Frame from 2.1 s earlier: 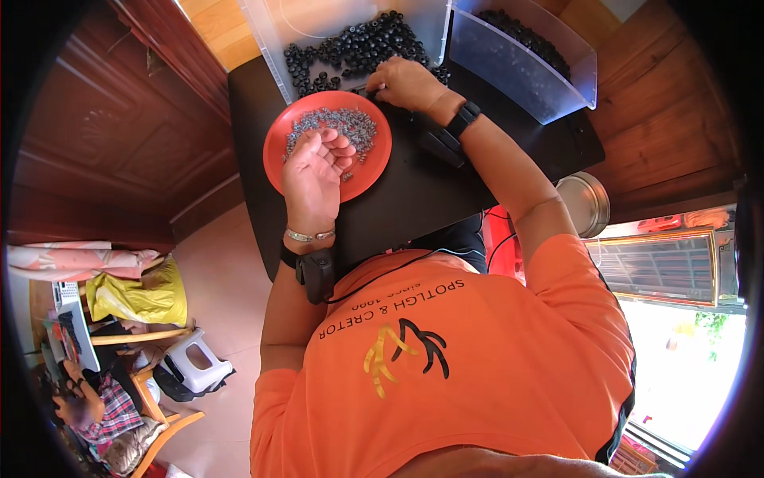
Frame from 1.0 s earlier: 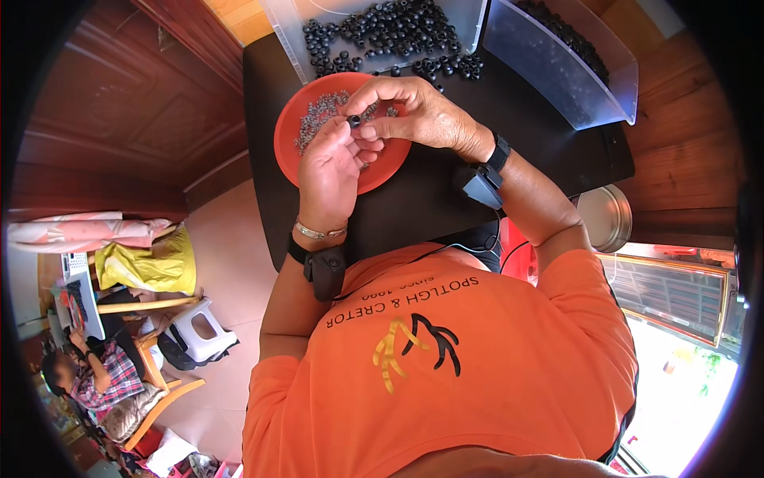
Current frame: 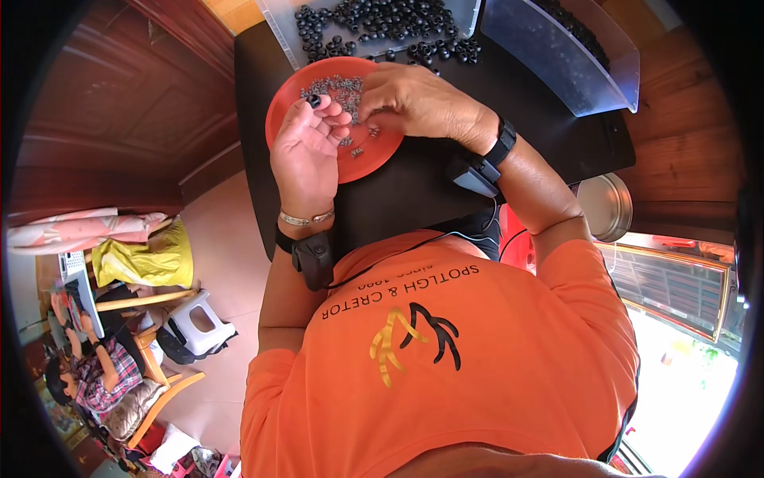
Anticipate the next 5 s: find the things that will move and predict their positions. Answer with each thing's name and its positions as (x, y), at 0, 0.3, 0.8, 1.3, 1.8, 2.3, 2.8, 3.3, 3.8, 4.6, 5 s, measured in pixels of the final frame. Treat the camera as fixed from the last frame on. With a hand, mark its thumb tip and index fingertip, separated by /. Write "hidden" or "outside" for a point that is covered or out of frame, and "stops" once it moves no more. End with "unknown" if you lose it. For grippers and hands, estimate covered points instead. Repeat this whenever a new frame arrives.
black plastic bead-shaped shell: (314, 102) (315, 102) (316, 102) (309, 102) (311, 103) (333, 106) (324, 104) (335, 104) (336, 108) (344, 108) (347, 110)
left hand: (300, 105)/(320, 103) (301, 106)/(320, 104) (301, 106)/(321, 105) (295, 107)/(315, 105) (295, 107)/(316, 106) (317, 107)/(332, 103) (314, 108)/(327, 101) (323, 108)/(337, 101) (320, 110)/(341, 107) (330, 110)/(345, 106) (336, 113)/(346, 111)
right hand: (374, 117)/(369, 112) (374, 126)/(371, 121) (367, 125)/(366, 119) (370, 125)/(368, 120) (371, 121)/(365, 113) (360, 105)/(351, 95) (362, 101)/(353, 93) (364, 105)/(357, 92) (364, 117)/(352, 99) (363, 102)/(356, 89) (365, 109)/(357, 101)

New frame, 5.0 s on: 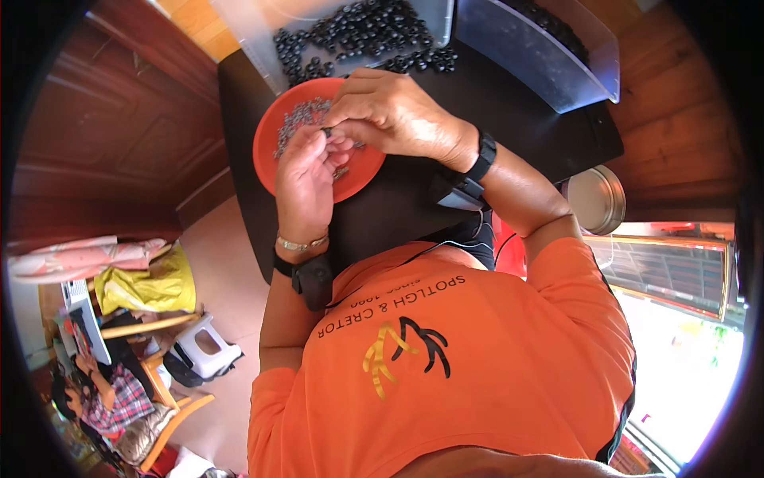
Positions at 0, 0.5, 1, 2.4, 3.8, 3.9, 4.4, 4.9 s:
small black plastic plunger: hidden hidden hidden (396, 75) (330, 136) stops
left hand: (317, 135)/(327, 132) (303, 134)/(317, 122) (298, 133)/(314, 136) (307, 133)/(322, 134) (315, 137)/(333, 132) (313, 135)/(328, 129) (309, 135)/(324, 130) (304, 136)/(326, 133)
right hand: (344, 129)/(335, 122) (334, 146)/(327, 128) (435, 68)/(427, 66) (406, 77)/(395, 76) (338, 142)/(320, 130) (336, 149)/(317, 129) (331, 152)/(319, 128) (325, 152)/(319, 127)

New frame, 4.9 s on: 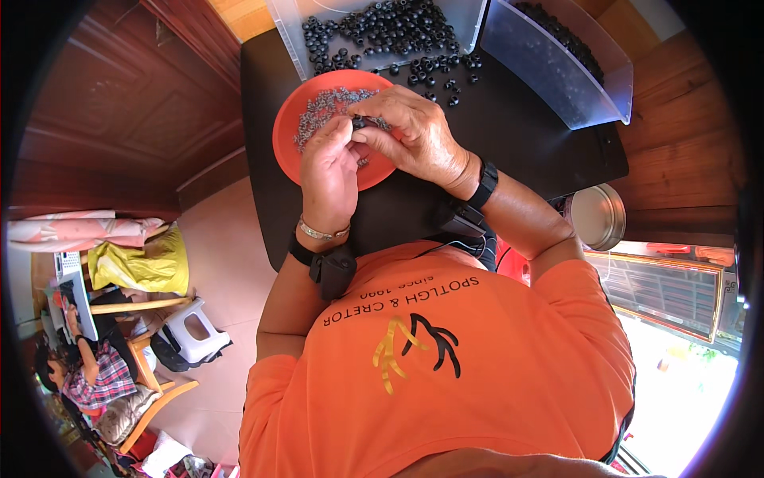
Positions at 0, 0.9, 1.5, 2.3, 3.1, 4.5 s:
black plastic bead-shaped shell: hidden hidden hidden (389, 103) (358, 125) (311, 117)
left hand: (341, 119)/(363, 118) (336, 125)/(363, 115) (325, 121)/(346, 123) (349, 123)/(369, 124) (342, 130)/(360, 121) (293, 120)/(312, 122)
right hand: (360, 137)/(358, 111) (360, 130)/(352, 113) (509, 29)/(507, 12) (403, 110)/(393, 95) (377, 137)/(365, 111) (488, 273)/(472, 267)

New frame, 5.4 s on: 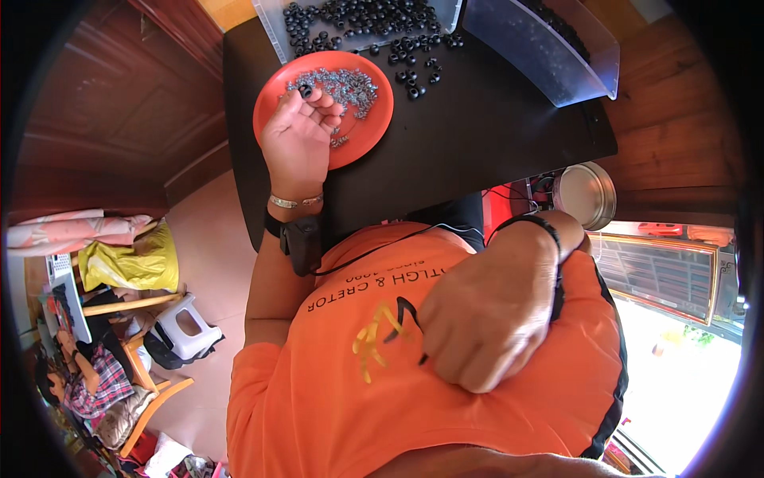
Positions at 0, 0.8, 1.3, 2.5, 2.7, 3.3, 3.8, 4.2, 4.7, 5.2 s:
black plastic bead-shaped shell: (306, 91) (283, 94) (249, 102) (326, 99) (319, 99) (304, 96) (340, 105) (316, 101) (308, 99) (321, 101)
left hand: (292, 94)/(307, 96) (276, 97)/(292, 99) (242, 107)/(260, 103) (311, 99)/(323, 100) (304, 99)/(320, 99) (292, 99)/(310, 99) (325, 105)/(340, 104) (299, 101)/(312, 100) (290, 101)/(315, 100) (305, 103)/(318, 96)
right hand: (490, 391)/(498, 360) (468, 337)/(478, 317) (379, 100)/(372, 91) (344, 103)/(339, 92) (343, 105)/(336, 93) (342, 95)/(343, 92) (345, 96)/(346, 107) (341, 102)/(339, 97) (344, 97)/(338, 92) (349, 97)/(342, 92)

